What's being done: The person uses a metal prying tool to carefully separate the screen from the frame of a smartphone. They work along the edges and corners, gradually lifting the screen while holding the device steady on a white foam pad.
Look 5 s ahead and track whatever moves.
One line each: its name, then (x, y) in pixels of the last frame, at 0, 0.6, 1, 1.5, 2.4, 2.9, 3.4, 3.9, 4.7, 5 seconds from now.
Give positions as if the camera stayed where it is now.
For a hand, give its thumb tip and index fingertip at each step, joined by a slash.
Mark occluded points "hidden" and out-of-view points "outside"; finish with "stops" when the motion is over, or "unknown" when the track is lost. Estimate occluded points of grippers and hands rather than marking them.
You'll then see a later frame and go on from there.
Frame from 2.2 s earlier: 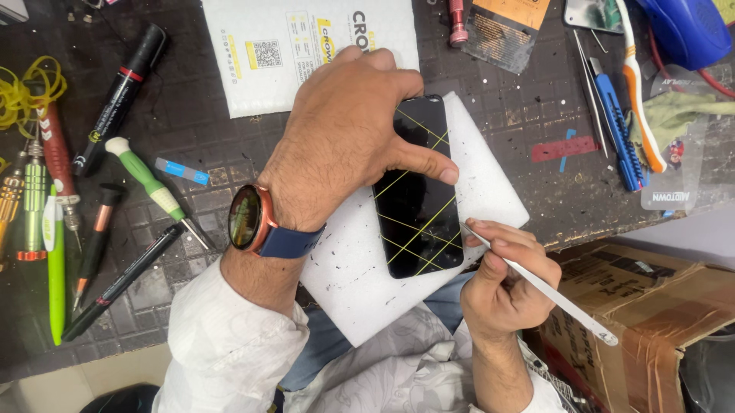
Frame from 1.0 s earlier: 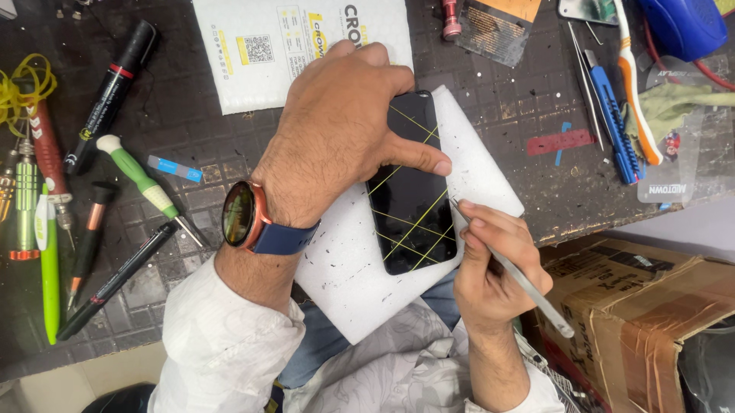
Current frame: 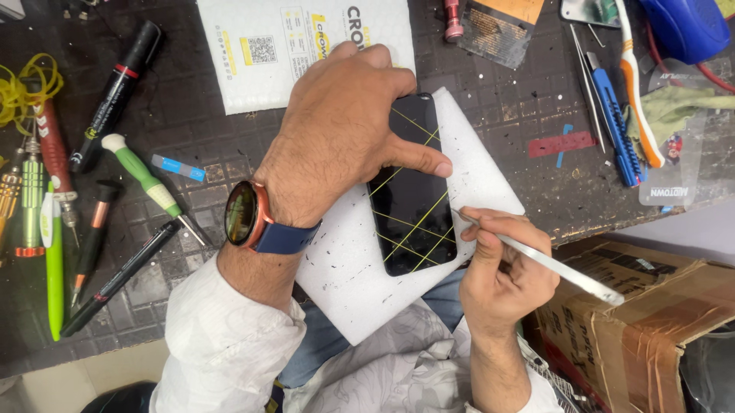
metal tweezers (prying tool): (539, 256) (560, 259) hidden hidden (525, 333) (505, 323) (501, 313) (503, 304) (505, 297) (514, 304)
left hand: (438, 184)/(404, 98) (438, 184)/(402, 100) (440, 181)/(404, 101) (444, 188)/(401, 106) stops
right hand: (483, 226)/(491, 219) (506, 241)/(510, 236) (374, 407)/(386, 399) (293, 400)/(307, 384) (469, 315)/(486, 301) (463, 308)/(484, 300) (465, 300)/(478, 291) (467, 294)/(479, 285) (465, 288)/(480, 280) (474, 291)/(488, 283)

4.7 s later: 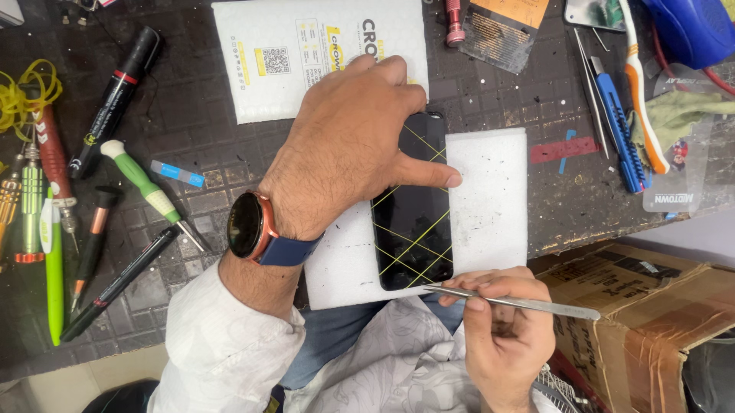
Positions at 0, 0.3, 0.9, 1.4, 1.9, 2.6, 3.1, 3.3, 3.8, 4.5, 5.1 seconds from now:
metal tweezers (prying tool): (511, 302) (521, 310) (509, 310) (518, 312) (517, 314) (513, 313) (516, 320) (514, 322) (511, 323) (544, 348) (534, 351)
right hand: (471, 292)/(486, 285) (480, 296)/(495, 287) (467, 300)/(482, 290) (477, 299)/(496, 290) (477, 300)/(496, 293) (466, 300)/(487, 294) (465, 301)/(488, 293) (463, 304)/(486, 297) (461, 302)/(486, 294) (495, 318)/(517, 310) (478, 312)/(500, 304)

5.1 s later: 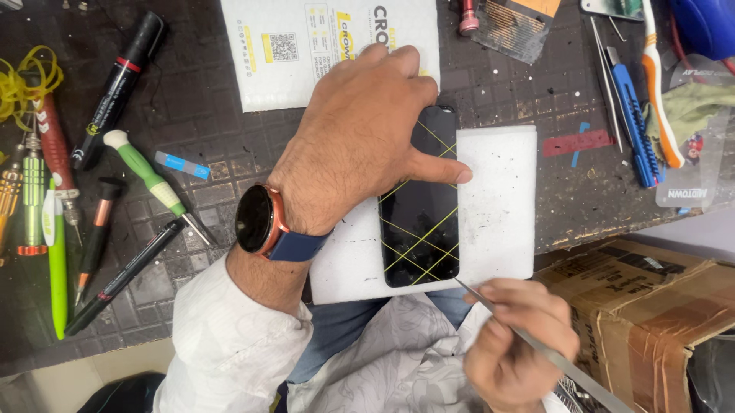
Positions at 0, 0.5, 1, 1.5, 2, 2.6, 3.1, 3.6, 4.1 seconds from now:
metal tweezers (prying tool): (547, 351) (526, 334) (543, 351) (548, 335) (554, 315) (558, 305) (541, 297) (552, 299) (549, 302)
right hand: (490, 310)/(512, 302) (490, 305)/(496, 293) (484, 306)/(491, 296) (495, 303)/(506, 291) (507, 297)/(512, 284) (510, 289)/(509, 278) (495, 286)/(494, 275) stops

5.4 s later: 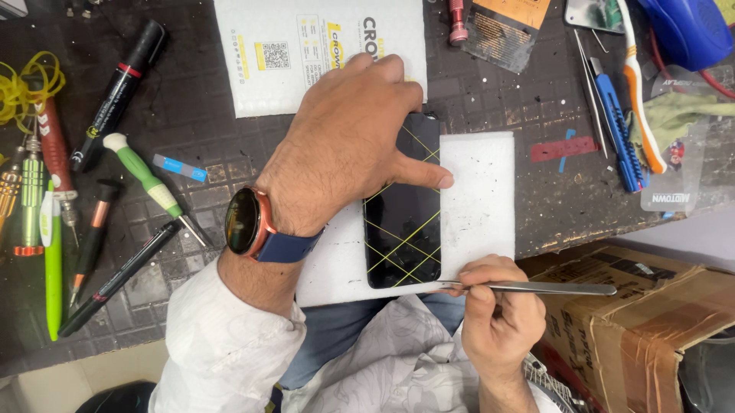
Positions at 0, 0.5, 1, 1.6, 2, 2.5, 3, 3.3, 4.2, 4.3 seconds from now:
metal tweezers (prying tool): (527, 287) (543, 290) (544, 202) (535, 227) (540, 224) (537, 229) (537, 232) (544, 229) (538, 234) (537, 234)
left hand: (441, 192)/(405, 111) (442, 177)/(405, 112) stops
right hand: (475, 280)/(472, 271) (497, 284)/(489, 277) (499, 202)/(494, 194) (479, 213)/(482, 207) (480, 214)/(482, 210) (476, 212)/(481, 208) (472, 212)/(479, 207) (484, 211)/(488, 208) (474, 217)/(480, 213) (474, 217)/(480, 214)

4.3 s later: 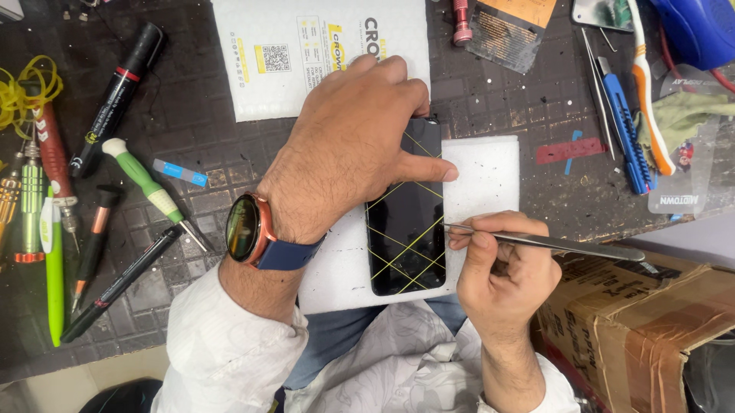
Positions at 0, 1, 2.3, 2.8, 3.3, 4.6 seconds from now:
metal tweezers (prying tool): (543, 241) (543, 240) (543, 255) (578, 247) (563, 257) (552, 253)
left hand: (447, 183)/(411, 119) (447, 184)/(411, 118) (448, 184)/(413, 120) (447, 188)/(427, 119) stops
right hand: (478, 223)/(485, 219) (476, 224)/(481, 222) (477, 235)/(487, 231) (524, 239)/(536, 224) (505, 249)/(511, 233) (484, 247)/(491, 239)

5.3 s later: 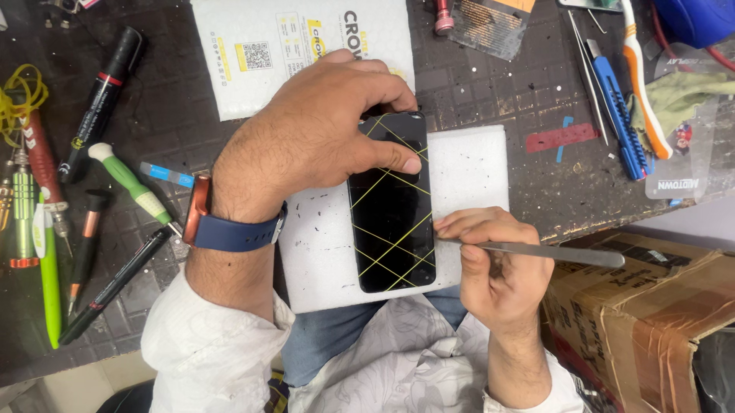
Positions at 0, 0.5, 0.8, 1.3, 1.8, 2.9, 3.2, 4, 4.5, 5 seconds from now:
metal tweezers (prying tool): (531, 249) (525, 255) (525, 260) (540, 256) (530, 252) (527, 254) (530, 253) (527, 255) (525, 250) (506, 259)
right hand: (463, 242)/(474, 231) (459, 245)/(467, 233) (457, 245)/(467, 234) (473, 247)/(482, 236) (464, 241)/(475, 232) (461, 243)/(471, 233) (461, 244)/(472, 234) (461, 239)/(472, 230) (458, 243)/(467, 234) (451, 239)/(458, 236)

